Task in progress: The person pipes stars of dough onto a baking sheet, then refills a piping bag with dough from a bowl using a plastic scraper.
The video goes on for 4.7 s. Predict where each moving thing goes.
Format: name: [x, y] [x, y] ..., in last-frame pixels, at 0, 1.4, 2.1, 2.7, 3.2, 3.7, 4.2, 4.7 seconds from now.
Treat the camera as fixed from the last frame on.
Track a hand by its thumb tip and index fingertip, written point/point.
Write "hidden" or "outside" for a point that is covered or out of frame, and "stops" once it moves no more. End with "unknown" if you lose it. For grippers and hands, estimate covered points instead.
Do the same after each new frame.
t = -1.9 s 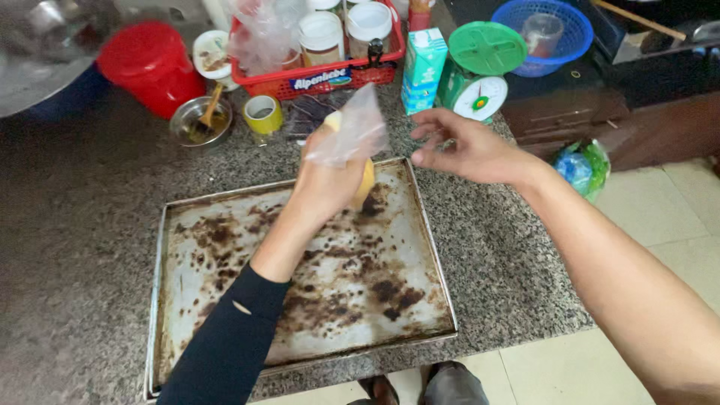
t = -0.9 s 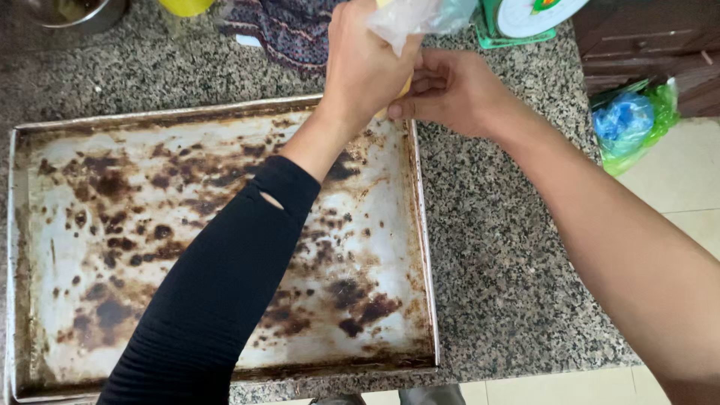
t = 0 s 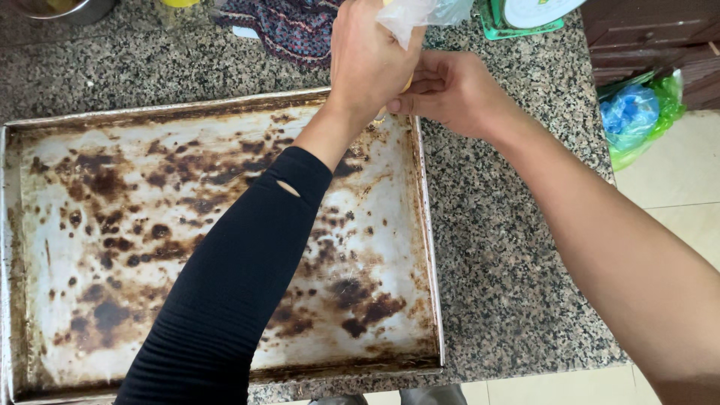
clear plastic piping bag of yellow dough: [402, 36] [399, 36] [404, 50] [392, 66] [402, 70] stops
right hand: [391, 106]/[388, 79] [391, 106]/[389, 79] [398, 95]/[390, 45] [389, 147]/[388, 114] stops

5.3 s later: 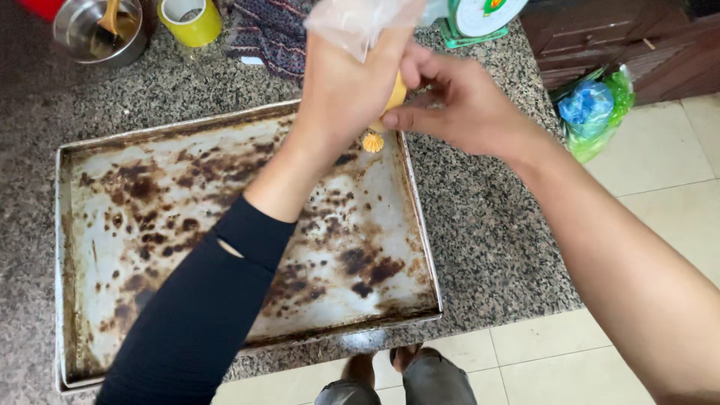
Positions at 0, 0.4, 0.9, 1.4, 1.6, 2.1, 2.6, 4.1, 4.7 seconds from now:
clear plastic piping bag of yellow dough: [377, 45] [384, 91] [387, 98] [389, 96] [389, 95] [388, 95] [375, 84] [383, 123] [383, 123]
left hand: [413, 14]/[419, 23] [402, 80]/[402, 80] [404, 90]/[394, 74] [404, 86]/[392, 88] [406, 85]/[397, 84] [405, 84]/[394, 94] [417, 54]/[425, 67] [401, 120]/[393, 121] [403, 117]/[395, 123]
right hand: [387, 125]/[394, 100] [382, 163]/[379, 136] [386, 163]/[383, 140] [385, 164]/[382, 142] [385, 164]/[383, 142] [386, 165]/[385, 141] [389, 151]/[380, 114] [383, 193]/[382, 172] [384, 193]/[383, 172]

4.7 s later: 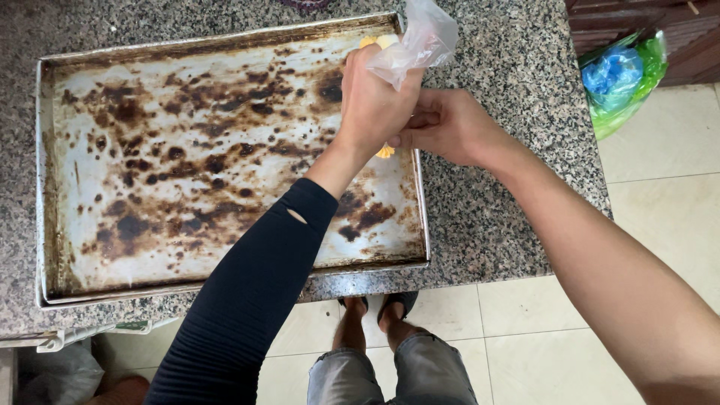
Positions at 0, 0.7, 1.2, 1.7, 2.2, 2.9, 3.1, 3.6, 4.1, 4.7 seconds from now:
clear plastic piping bag of yellow dough: [399, 65] [396, 43] [390, 92] [399, 94] [400, 93] [402, 90] [403, 89] [386, 78] [396, 128] [402, 125]
left hand: [421, 58]/[412, 66] [433, 23]/[440, 23] [420, 87]/[422, 91] [425, 90]/[423, 87] [425, 85]/[424, 84] [427, 86]/[422, 91] [429, 85]/[424, 92] [444, 59]/[459, 88] [427, 132]/[430, 136] [431, 128]/[428, 126]
right hand: [394, 142]/[394, 121] [403, 126]/[395, 85] [397, 175]/[391, 142] [397, 168]/[392, 143] [393, 170]/[389, 144] [396, 169]/[392, 147] [397, 169]/[395, 147] [410, 169]/[413, 131] [398, 208]/[395, 176] [398, 200]/[391, 176]

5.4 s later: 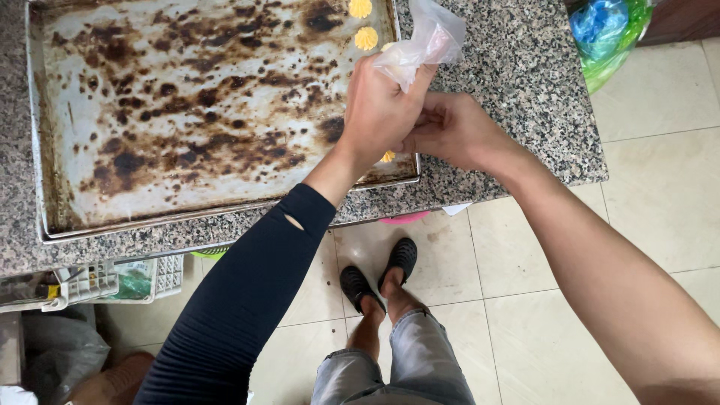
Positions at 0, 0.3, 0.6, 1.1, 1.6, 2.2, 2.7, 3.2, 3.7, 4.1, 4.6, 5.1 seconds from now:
clear plastic piping bag of yellow dough: [406, 65] [405, 62] [408, 59] outside outside outside outside outside outside outside outside outside
left hand: [435, 60]/[433, 56] [434, 54]/[430, 56] [438, 48]/[438, 49] outside outside outside outside outside outside outside outside outside
right hand: [400, 144]/[396, 123] [401, 142]/[397, 120] [403, 148]/[399, 121] outside outside outside outside outside outside outside outside outside

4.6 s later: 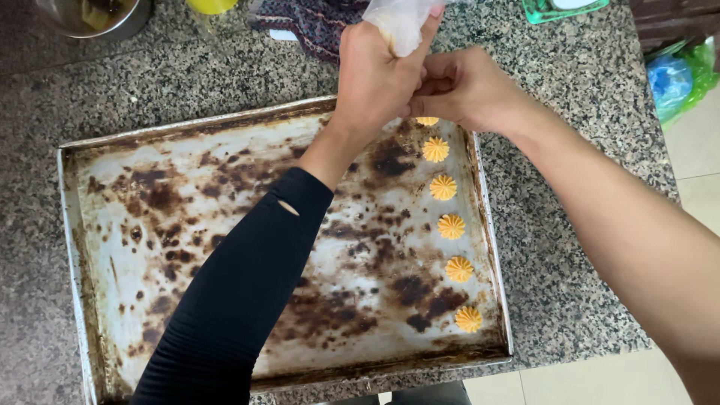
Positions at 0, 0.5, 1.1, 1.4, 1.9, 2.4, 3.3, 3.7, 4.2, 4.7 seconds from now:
clear plastic piping bag of yellow dough: [396, 40] [401, 37] [402, 36] [403, 34] [402, 33] [349, 10] [358, 47] stops
left hand: [438, 14]/[425, 49] [442, 17]/[425, 36] [440, 16]/[420, 40] [439, 17]/[416, 38] [439, 17]/[417, 34] outside/[400, 19] [386, 25]/[380, 42] stops
right hand: [406, 109]/[404, 93] [410, 109]/[405, 92] [408, 111]/[405, 96] [408, 108]/[404, 93] [408, 107]/[405, 95] [384, 100]/[403, 82] [367, 119]/[366, 102] stops

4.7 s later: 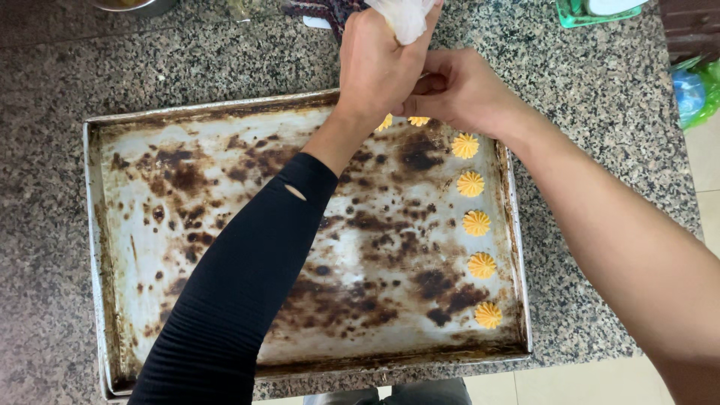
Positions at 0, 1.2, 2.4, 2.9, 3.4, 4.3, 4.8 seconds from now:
clear plastic piping bag of yellow dough: [401, 28] [345, 35] [347, 32] [274, 0] [291, 41] [301, 37] [297, 33]
left hand: [436, 6]/[421, 29] [374, 19]/[371, 20] [375, 16]/[374, 22] outside/[340, 12] [319, 24]/[318, 16] [326, 25]/[324, 20] [320, 18]/[320, 20]
right hand: [397, 107]/[396, 86] [360, 111]/[357, 90] [358, 112]/[355, 91] [332, 87]/[321, 41] [324, 119]/[322, 96] [323, 113]/[321, 94] [320, 113]/[318, 93]

